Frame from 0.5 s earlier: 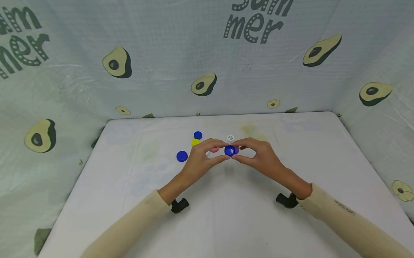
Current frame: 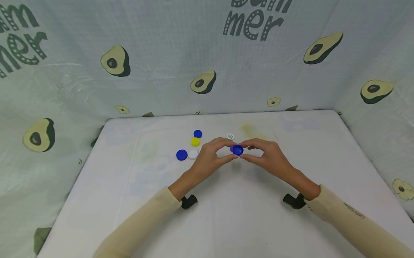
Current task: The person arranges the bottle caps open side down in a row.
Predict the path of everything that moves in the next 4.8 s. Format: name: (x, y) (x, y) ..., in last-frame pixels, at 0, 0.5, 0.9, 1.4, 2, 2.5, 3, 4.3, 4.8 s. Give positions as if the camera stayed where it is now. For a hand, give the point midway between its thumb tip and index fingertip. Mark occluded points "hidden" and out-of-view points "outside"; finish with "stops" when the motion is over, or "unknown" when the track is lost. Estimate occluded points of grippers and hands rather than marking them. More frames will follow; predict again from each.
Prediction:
small blue bottle cap: (237, 150) (246, 148) (254, 144) (257, 140) (256, 143) (254, 144) stops
left hand: (234, 152) (243, 150) (251, 146) (254, 141) (252, 143) (250, 145) (242, 143) (228, 151) (230, 148)
right hand: (238, 152) (247, 151) (255, 147) (256, 142) (256, 143) (254, 144) (259, 145) (240, 152) (239, 149)

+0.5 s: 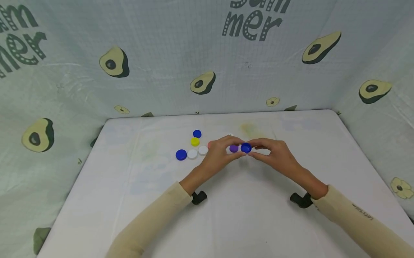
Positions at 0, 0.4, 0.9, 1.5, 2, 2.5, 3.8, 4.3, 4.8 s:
small blue bottle cap: (246, 148) (253, 144) (256, 140) (255, 142) (253, 144) stops
left hand: (243, 150) (251, 145) (253, 140) (252, 143) (250, 145) (241, 143) (227, 150) stops
right hand: (246, 150) (254, 146) (256, 142) (255, 143) (254, 144) (258, 145) (239, 152) stops

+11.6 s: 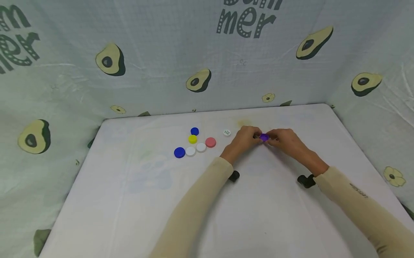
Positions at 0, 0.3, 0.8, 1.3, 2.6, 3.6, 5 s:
left hand: (260, 138) (259, 138) (259, 139) (259, 140) (214, 144) (216, 138) (220, 134)
right hand: (264, 138) (263, 139) (263, 140) (262, 141) (245, 146) (231, 136) (228, 133)

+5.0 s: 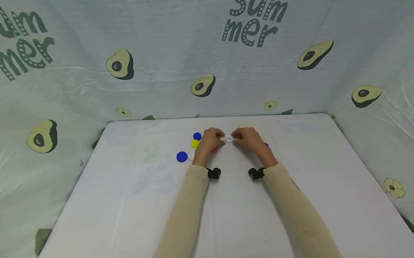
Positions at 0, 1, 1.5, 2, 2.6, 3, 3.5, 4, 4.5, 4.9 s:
white bottle cap with printed logo: (229, 138) (230, 134) (234, 127) (232, 130) (232, 133) (232, 140) (232, 139) (235, 138) (237, 137) (240, 138)
left hand: (222, 139) (227, 135) (230, 127) (228, 131) (227, 135) (228, 138) (228, 137) (230, 139) (232, 139) (235, 139)
right hand: (230, 139) (230, 135) (232, 128) (232, 131) (231, 134) (230, 140) (230, 141) (235, 140) (237, 139) (240, 140)

